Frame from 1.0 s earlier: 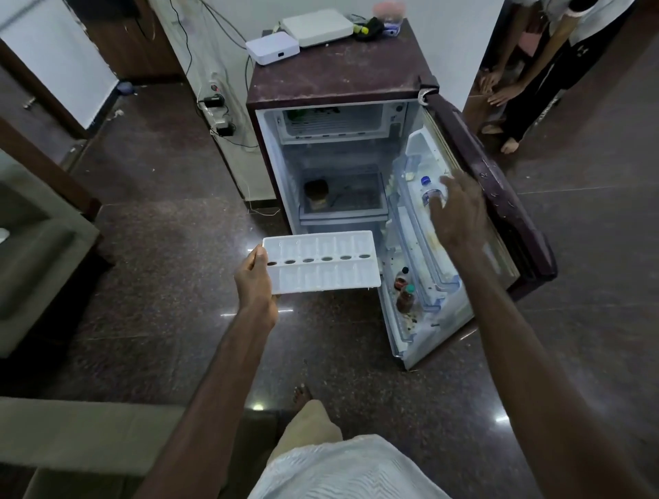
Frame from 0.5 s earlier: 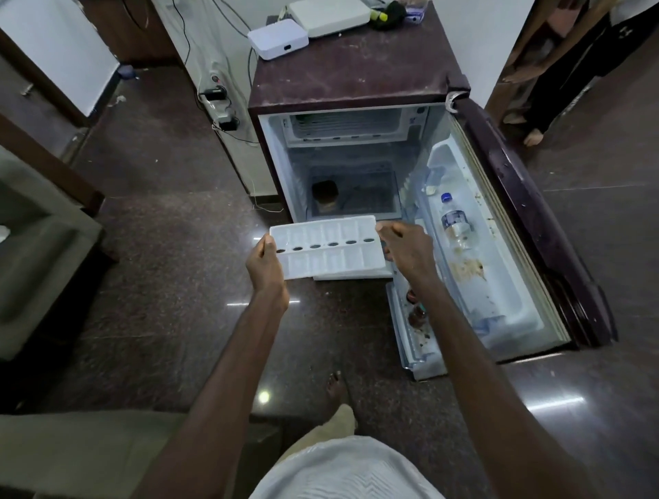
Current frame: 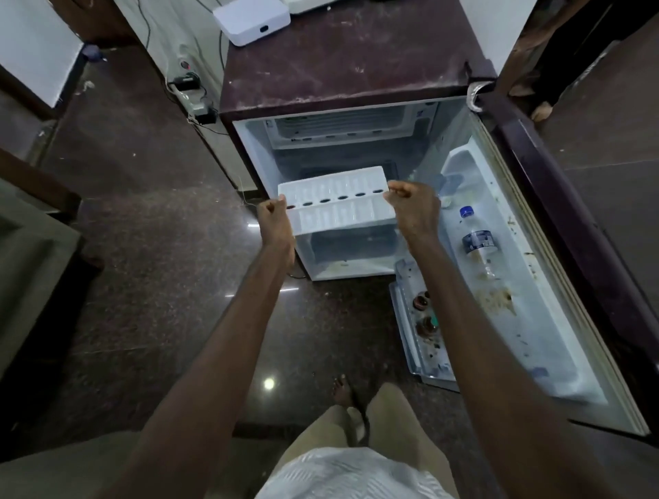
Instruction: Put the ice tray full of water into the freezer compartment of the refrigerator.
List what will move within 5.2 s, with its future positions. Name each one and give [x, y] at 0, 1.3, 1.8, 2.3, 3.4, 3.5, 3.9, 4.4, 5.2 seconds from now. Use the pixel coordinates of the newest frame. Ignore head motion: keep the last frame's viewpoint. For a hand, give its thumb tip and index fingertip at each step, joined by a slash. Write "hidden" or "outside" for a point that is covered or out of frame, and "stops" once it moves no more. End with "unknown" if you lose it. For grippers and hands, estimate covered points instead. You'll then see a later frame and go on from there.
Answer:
white ice tray: [337, 201] hidden hidden [345, 120] stops
maroon refrigerator door: [525, 270] [525, 270] [525, 270] [525, 270] [485, 257] [483, 253] [453, 250] [416, 250] [386, 228]

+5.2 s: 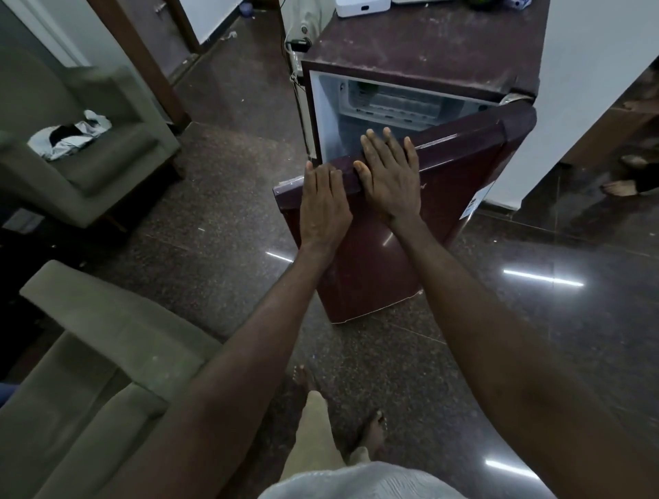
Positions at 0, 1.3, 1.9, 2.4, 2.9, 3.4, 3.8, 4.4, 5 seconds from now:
maroon refrigerator door: [404, 211] [416, 171] [469, 216] [469, 216] hidden hidden hidden hidden hidden
left hand: [329, 191]/[331, 173] [339, 118]/[329, 80] [220, 77]/[209, 50] [143, 60]/[124, 38] outside outside outside outside outside
right hand: [363, 160]/[371, 137] [350, 81]/[371, 57] [228, 70]/[238, 47] [162, 57]/[163, 36] outside outside outside outside outside

